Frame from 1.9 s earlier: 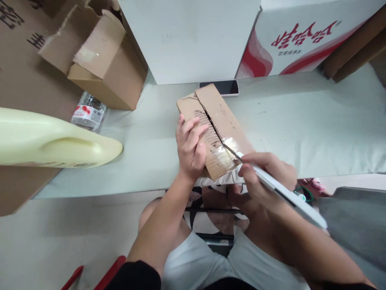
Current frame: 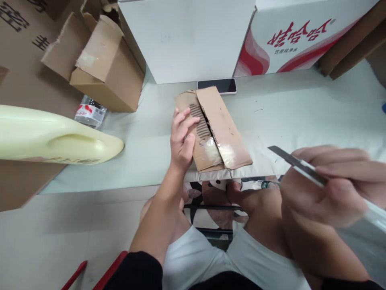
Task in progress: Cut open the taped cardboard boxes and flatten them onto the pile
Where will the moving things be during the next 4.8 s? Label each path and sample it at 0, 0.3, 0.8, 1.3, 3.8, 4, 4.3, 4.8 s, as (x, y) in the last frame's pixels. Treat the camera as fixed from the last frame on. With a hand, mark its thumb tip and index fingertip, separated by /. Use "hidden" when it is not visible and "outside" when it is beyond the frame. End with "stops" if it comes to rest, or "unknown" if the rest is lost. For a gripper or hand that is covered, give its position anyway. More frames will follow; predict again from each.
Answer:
white utility knife: (329, 184) (253, 135) hidden hidden hidden hidden hidden (260, 124)
small cardboard box with torn flap: (214, 130) (198, 117) (218, 111) (216, 115) (221, 148) (224, 148) (221, 149) (203, 125)
left hand: (191, 133)/(199, 120) (178, 127)/(173, 113) (169, 126)/(171, 113) (184, 127)/(190, 128) (181, 129)/(177, 118) (179, 133)/(177, 122) (188, 136)/(183, 127) (174, 125)/(166, 118)
right hand: (315, 170)/(308, 176) (251, 139)/(253, 126) (242, 143)/(250, 113) (238, 138)/(261, 112) (283, 130)/(248, 133) unknown

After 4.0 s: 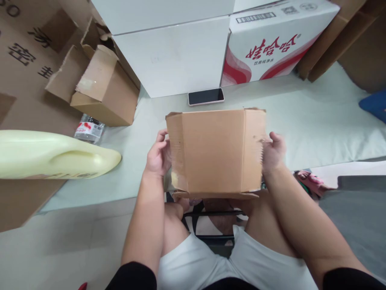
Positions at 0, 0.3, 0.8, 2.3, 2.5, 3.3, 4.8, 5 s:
small cardboard box with torn flap: (214, 153) (211, 155) (193, 133) hidden (357, 21) hidden (349, 17) (344, 23)
left hand: (170, 143)/(169, 133) (179, 145)/(175, 137) (166, 136)/(159, 130) (189, 134)/(185, 137) stops

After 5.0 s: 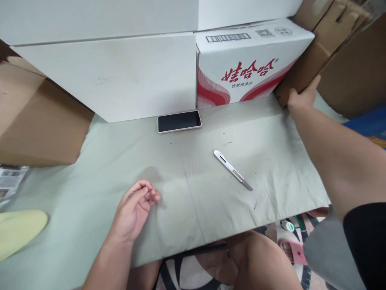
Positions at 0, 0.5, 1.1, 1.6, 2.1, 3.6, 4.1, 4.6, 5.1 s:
small cardboard box with torn flap: (323, 52) (336, 55) (303, 110) stops
small taped cardboard box: (39, 117) (39, 117) (39, 117) (69, 128) hidden (177, 160) (188, 169) (155, 224) (172, 208)
left hand: (155, 190)/(149, 191) (154, 189)/(149, 189) (114, 205)/(114, 211) (67, 221)/(66, 230) (9, 244)/(2, 215) (112, 195)/(141, 181) (153, 207)/(159, 184) unknown
right hand: (290, 92)/(309, 73) (289, 107)/(319, 82) (125, 132)/(113, 125) (30, 159)/(26, 134) unknown

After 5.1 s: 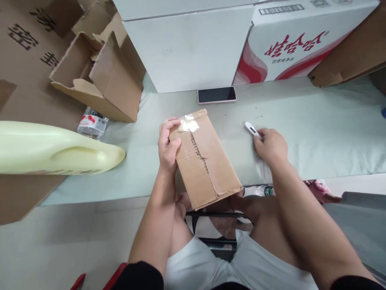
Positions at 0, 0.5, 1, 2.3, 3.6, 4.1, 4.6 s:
white utility knife: (258, 135) (298, 134) (255, 160) (245, 163) hidden (244, 123) (244, 123)
small taped cardboard box: (205, 160) (231, 171) (231, 172) (230, 174) (226, 175) (207, 148) (217, 146)
left hand: (180, 140)/(180, 125) (206, 150)/(208, 133) (206, 150)/(209, 133) (204, 148)/(209, 135) (197, 148)/(213, 142) unknown
right hand: (254, 136)/(255, 134) (290, 121)/(275, 122) (229, 146)/(235, 148) (225, 150)/(220, 147) unknown

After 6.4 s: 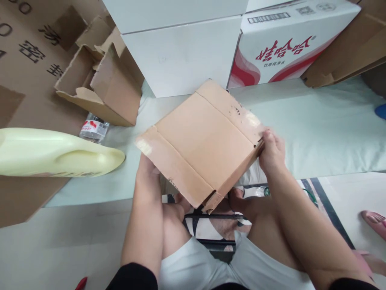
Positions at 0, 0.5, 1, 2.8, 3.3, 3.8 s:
small taped cardboard box: (202, 145) (211, 154) (224, 168) outside (365, 37) (380, 19)

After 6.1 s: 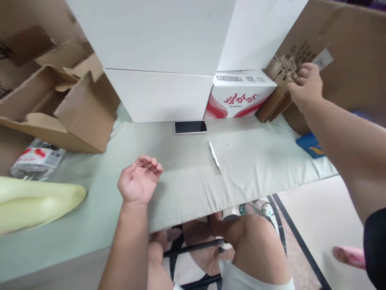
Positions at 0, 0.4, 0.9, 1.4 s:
small taped cardboard box: (285, 93) (182, 152) stops
small open cardboard box: (66, 109) (66, 109) (94, 119) (182, 167)
left hand: (137, 163)/(147, 162) (87, 182)/(102, 188) (72, 194)/(83, 203) (87, 184)/(90, 171)
right hand: (287, 87)/(298, 65) (143, 120)/(126, 116) (77, 142)/(78, 140) (189, 197)/(199, 193)

